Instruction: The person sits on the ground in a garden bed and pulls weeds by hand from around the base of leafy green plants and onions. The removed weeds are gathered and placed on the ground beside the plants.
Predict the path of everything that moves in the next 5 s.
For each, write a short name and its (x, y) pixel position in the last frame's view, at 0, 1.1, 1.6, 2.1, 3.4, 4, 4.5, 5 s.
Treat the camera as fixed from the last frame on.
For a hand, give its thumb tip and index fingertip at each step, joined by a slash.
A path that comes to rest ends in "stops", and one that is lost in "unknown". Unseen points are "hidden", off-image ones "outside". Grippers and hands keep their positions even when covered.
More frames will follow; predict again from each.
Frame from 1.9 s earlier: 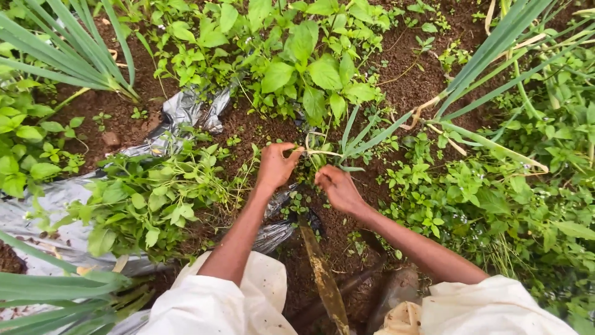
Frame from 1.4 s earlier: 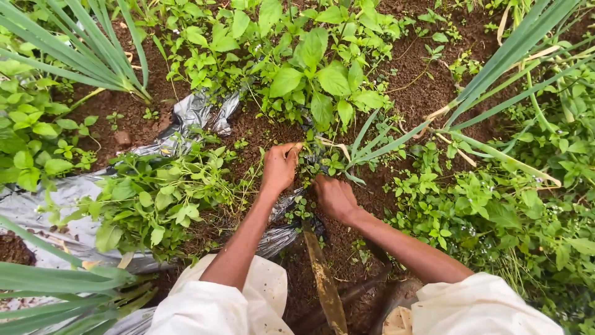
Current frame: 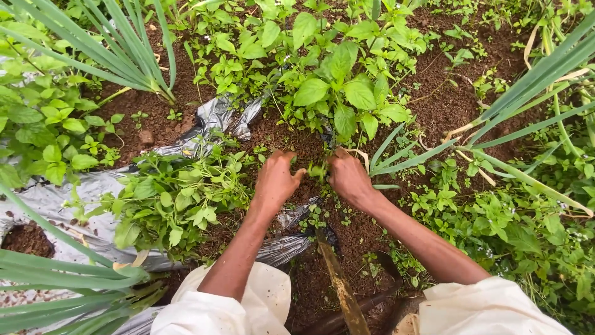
pale dried onion leaf: (361, 154) (361, 154) (366, 173) (359, 174) (354, 172) (353, 171) (352, 173) (364, 171)
left hand: (299, 173)/(295, 159) (345, 176)/(349, 154) (360, 173)/(366, 171) (355, 177)/(358, 176) (352, 172)/(357, 173) (348, 173)/(351, 177) (349, 174)/(353, 177) (353, 163)/(363, 168)
right hand: (334, 170)/(327, 165) (344, 231)/(346, 238) (369, 193)/(373, 186) (368, 186)/(367, 185) (361, 179)/(365, 179) (358, 181)/(359, 180) (358, 181)/(361, 179) (362, 181)/(363, 175)

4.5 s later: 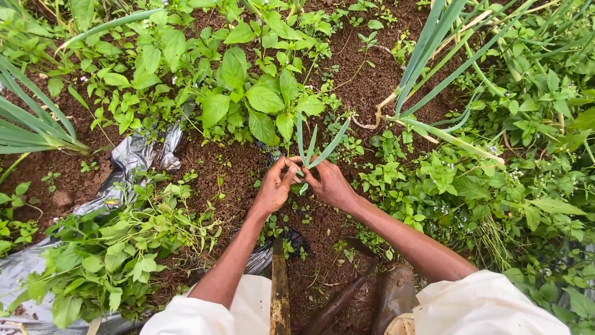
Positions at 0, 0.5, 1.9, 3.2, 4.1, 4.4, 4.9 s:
pale dried onion leaf: (295, 170) (299, 167) (275, 167) hidden (291, 232) (300, 218) (309, 222)
bunch of small weeds with muddy roots: hidden hidden hidden (345, 205) (360, 148) (349, 135) (343, 131)
small green weed seedling: hidden hidden (270, 149) (287, 167) (301, 207) (306, 199) (310, 202)
left hand: (293, 171)/(299, 173) (288, 161)/(299, 164) (273, 157)/(277, 158) (290, 173)/(281, 165) (303, 218)/(310, 217) (304, 205)/(306, 202) (307, 210)/(310, 204)
right hand: (306, 175)/(309, 171) (309, 174)/(309, 167) (317, 172)/(320, 162) (340, 206)/(340, 204) (355, 153)/(357, 155) (341, 144)/(340, 141) (337, 131)/(334, 132)

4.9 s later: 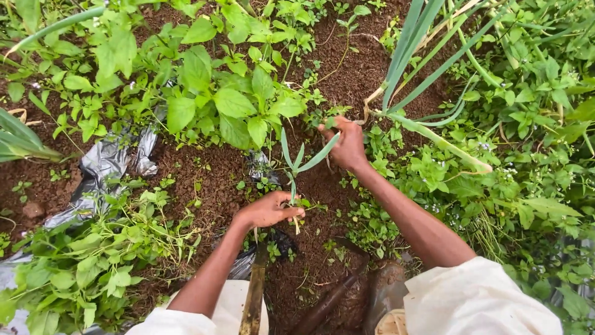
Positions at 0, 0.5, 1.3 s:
bunch of small weeds with muddy roots: (330, 128) (331, 75) hidden
right hand: (323, 129)/(320, 130) (350, 80)/(348, 85) (337, 163)/(336, 157)

